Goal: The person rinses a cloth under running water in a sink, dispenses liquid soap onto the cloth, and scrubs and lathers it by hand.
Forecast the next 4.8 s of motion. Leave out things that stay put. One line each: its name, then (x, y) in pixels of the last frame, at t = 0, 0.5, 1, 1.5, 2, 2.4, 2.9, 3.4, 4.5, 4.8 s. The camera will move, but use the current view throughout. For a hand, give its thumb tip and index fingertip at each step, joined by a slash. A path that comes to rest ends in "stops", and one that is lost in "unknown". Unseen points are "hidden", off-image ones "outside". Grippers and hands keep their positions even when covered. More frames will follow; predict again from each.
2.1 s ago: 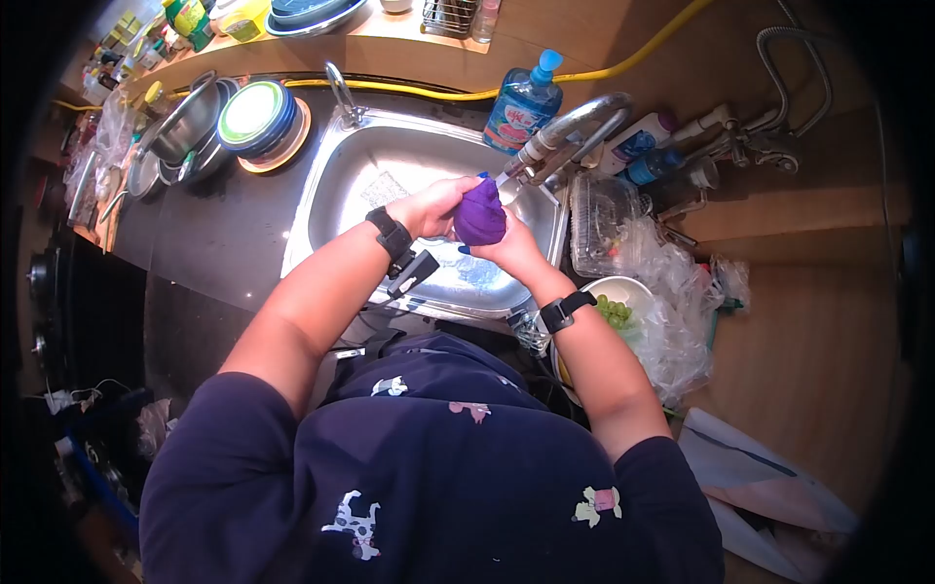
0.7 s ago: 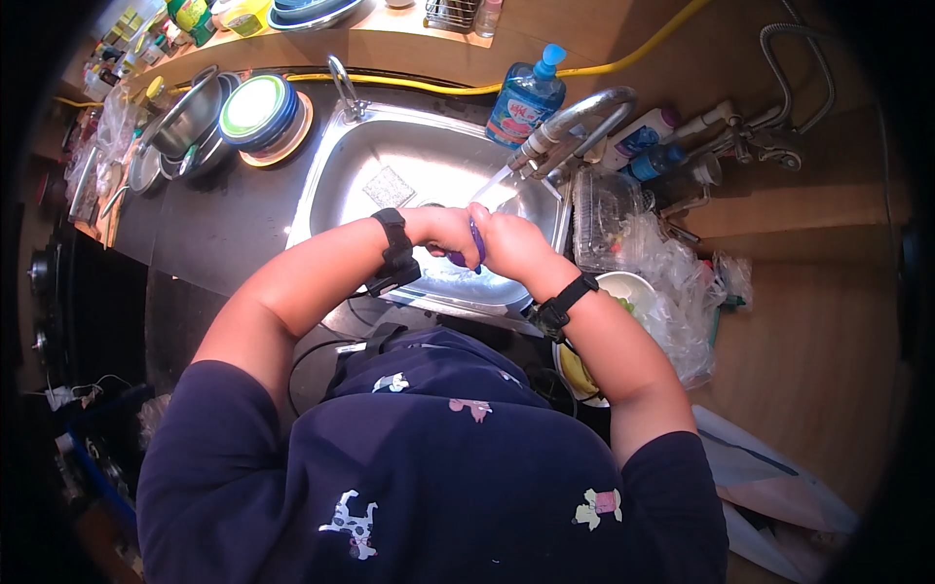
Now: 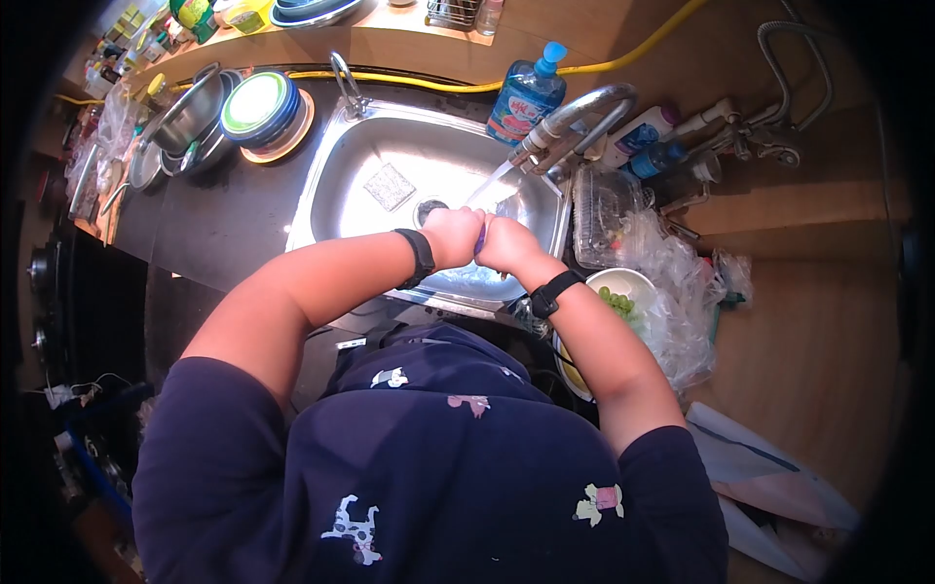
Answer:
purple cloth: (481, 238) (487, 244) (485, 220) (388, 183) (460, 205) (555, 238) (567, 268) (573, 278) (404, 284) (371, 288)
blue dish soap pump bottle: (527, 99) (527, 99) (527, 99) (527, 99) (527, 99) (527, 99) (531, 91) (507, 94) (254, 318) (248, 324)
left hand: (471, 243)/(474, 226) (479, 243)/(491, 226) (464, 218)/(472, 202) (399, 214)/(383, 166) (458, 242)/(448, 150) (529, 72)/(534, 52) (544, 59)/(572, 57) (509, 61)/(524, 45) (232, 317)/(216, 298) (239, 330)/(218, 300)
right hand: (480, 249)/(484, 238) (477, 259)/(477, 256) (490, 244)/(486, 230) (556, 199)/(560, 196) (489, 243)/(476, 205) (579, 237)/(549, 215) (582, 261)/(561, 245) (590, 273)/(562, 251) (419, 225)/(385, 241) (387, 241)/(359, 247)

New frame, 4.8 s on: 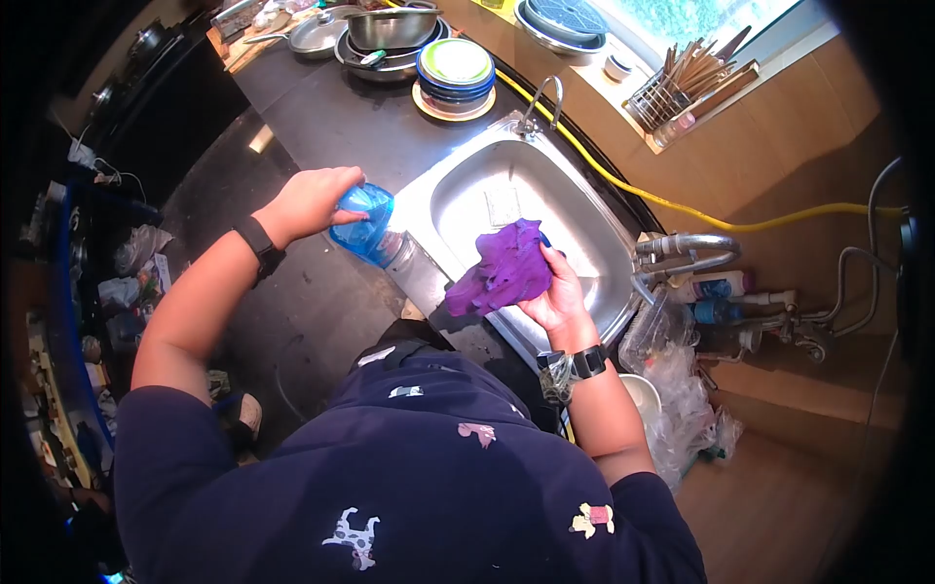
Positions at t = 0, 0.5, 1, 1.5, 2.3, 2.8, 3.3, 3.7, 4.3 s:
purple cloth: (504, 269) (510, 249) (545, 217) (623, 269) (662, 263) (653, 240) (630, 267) (555, 249) (619, 244)
blue dish soap pump bottle: (364, 222) (387, 220) stops
left hand: (355, 220)/(358, 182) (488, 242)/(489, 204) (524, 138)/(557, 154) (617, 285)/(618, 279) (621, 152)/(625, 182) (576, 131)/(580, 126) (542, 199)/(551, 189) (531, 185)/(549, 173) (617, 316)/(673, 200)
right hand: (546, 243)/(515, 233) (552, 224)/(520, 203) (591, 285)/(579, 272) (668, 262)/(647, 238) (709, 302)/(696, 272) (778, 293)/(765, 270) (702, 280)/(704, 274) (666, 327)/(668, 312) (667, 221)/(607, 227)

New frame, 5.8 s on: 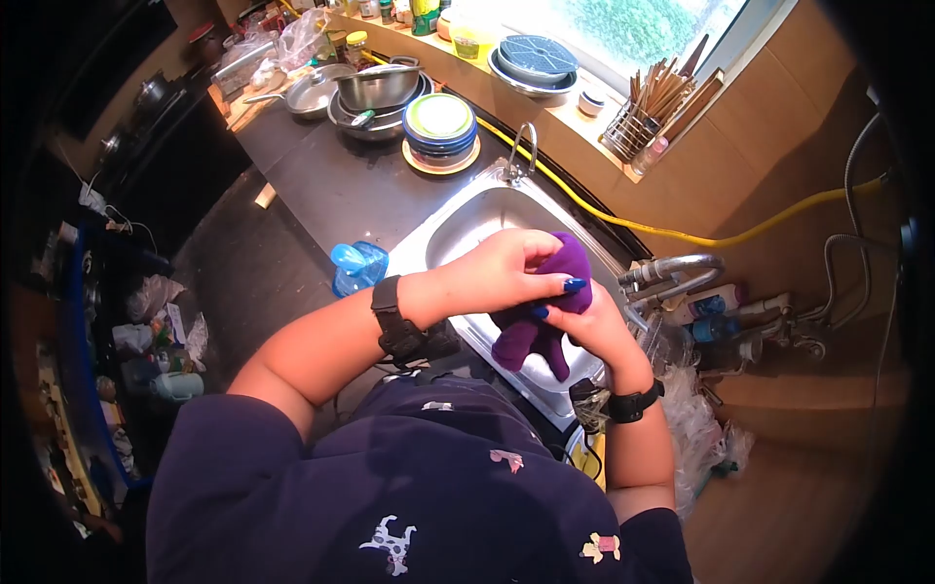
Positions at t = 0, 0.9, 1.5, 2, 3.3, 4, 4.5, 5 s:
purple cloth: (546, 299) (384, 285) (377, 283) (385, 285) (502, 276) (552, 285) (548, 271) (579, 281)
blue dish soap pump bottle: (359, 270) (356, 267) (358, 265) (360, 266) (357, 231) (414, 171) (422, 173) (422, 173)
left hand: (562, 287)/(571, 270) (358, 219)/(365, 231) (357, 226)/(361, 237) (360, 214)/(360, 229) (343, 190)/(341, 174) (407, 147)/(418, 123) (563, 265)/(563, 213) (580, 290)/(595, 233)
right hand: (542, 310)/(543, 278) (396, 242)/(373, 260) (392, 240)/(362, 258) (402, 246)/(373, 264) (539, 245)/(505, 245) (601, 264)/(568, 254) (592, 250)/(559, 237) (611, 262)/(578, 242)

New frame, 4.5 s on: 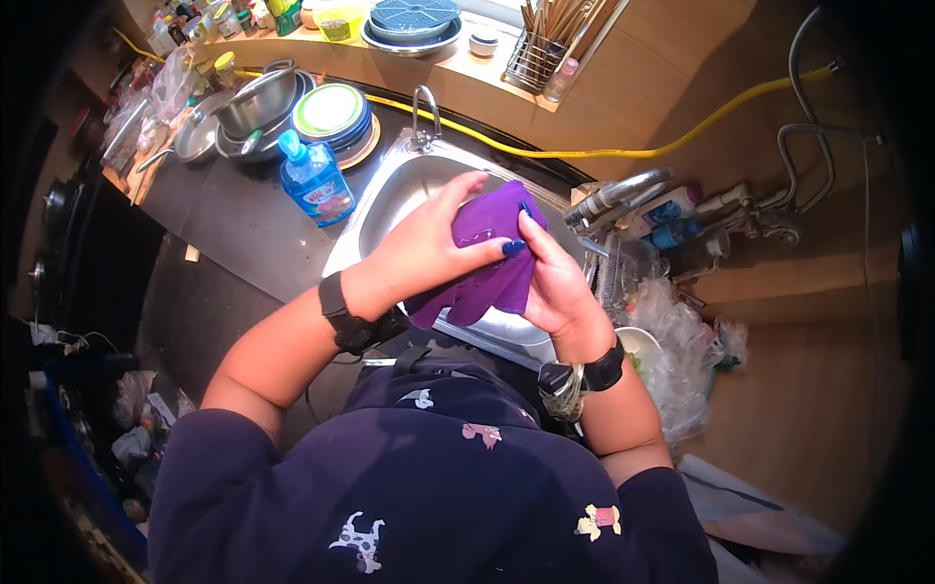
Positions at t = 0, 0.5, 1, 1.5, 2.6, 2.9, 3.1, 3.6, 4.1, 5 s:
purple cloth: (488, 251) (525, 251) (512, 261) (534, 253) (525, 284) (522, 288) (522, 286) (523, 259) (524, 266) (536, 258)
left hand: (503, 242)/(484, 181) (529, 260)/(528, 195) (509, 222)/(507, 215) (540, 290)/(541, 194) (541, 286)/(524, 237) (535, 250)/(519, 237) (534, 257)/(529, 227) (497, 289)/(506, 198) (505, 288)/(488, 257) (519, 301)/(524, 210)
right hand: (530, 214)/(488, 210) (555, 219)/(512, 207) (556, 225)/(513, 216) (563, 225)/(522, 204) (559, 242)/(512, 237) (555, 244)/(512, 234) (554, 244)/(512, 231) (565, 237)/(522, 222) (563, 232)/(526, 225) (555, 251)/(535, 228)

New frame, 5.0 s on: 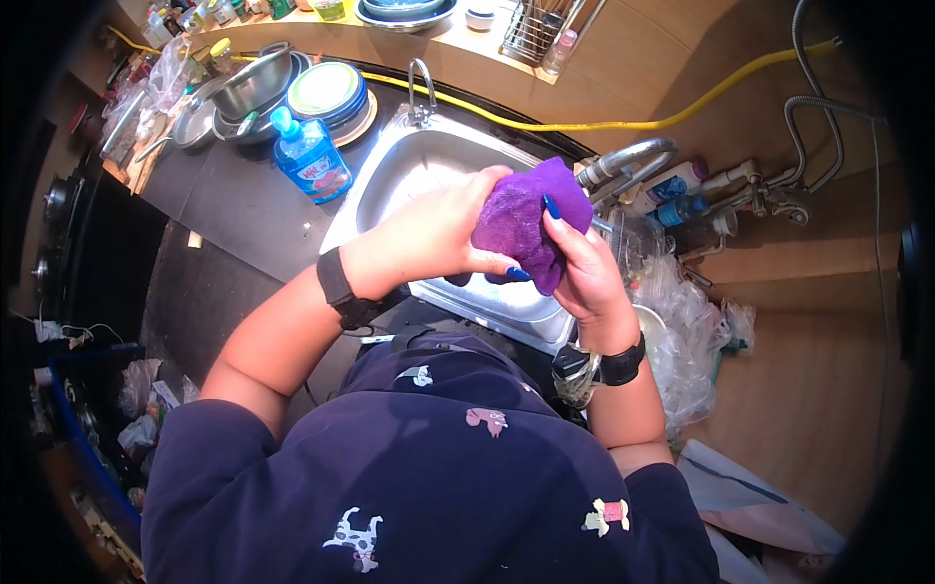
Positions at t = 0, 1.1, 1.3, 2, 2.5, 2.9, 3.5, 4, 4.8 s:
purple cloth: (527, 222) (523, 240) (525, 235) (533, 233) (530, 247) (528, 245) (529, 255) (523, 265) (502, 215)
left hand: (510, 267)/(515, 172) (497, 273)/(517, 245) (488, 267)/(519, 249) (486, 243)/(526, 151) (532, 252)/(523, 201) (534, 228)/(524, 192) (536, 272)/(513, 227) (528, 253)/(503, 224) (519, 163)/(520, 160)
right hand: (548, 214)/(527, 191) (535, 239)/(505, 228) (539, 235)/(509, 231) (576, 207)/(537, 191) (570, 219)/(517, 210) (566, 213)/(520, 201) (554, 226)/(509, 228) (557, 228)/(515, 232) (491, 276)/(485, 238)

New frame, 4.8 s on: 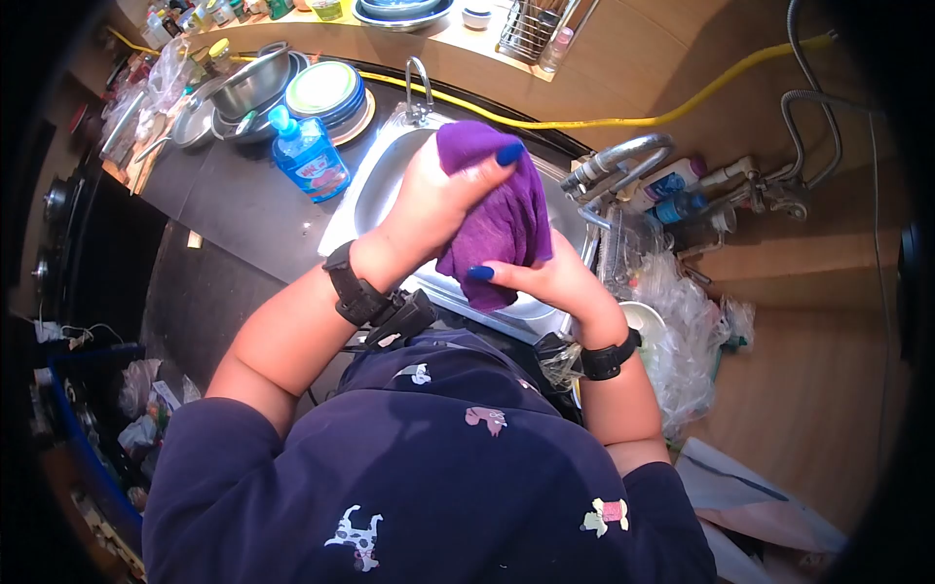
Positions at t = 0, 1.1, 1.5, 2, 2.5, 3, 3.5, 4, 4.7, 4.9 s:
purple cloth: (495, 209) (492, 247) (494, 261) (512, 233) (516, 219) (517, 229) (498, 200) (506, 215) (519, 244) (517, 222)
left hand: (511, 156)/(513, 153) (508, 168)/(481, 206) (492, 172)/(493, 221) (520, 211)/(505, 126) (519, 289)/(555, 235) (482, 260)/(538, 195) (491, 127)/(509, 129) (489, 144)/(486, 133) (487, 227)/(529, 205) (480, 210)/(494, 195)
right hand: (485, 269)/(480, 233) (496, 268)/(485, 253) (497, 272)/(492, 260) (519, 246)/(509, 221) (493, 251)/(493, 209) (491, 256)/(483, 216) (477, 266)/(484, 201) (477, 279)/(482, 238) (489, 285)/(495, 241) (509, 253)/(520, 234)

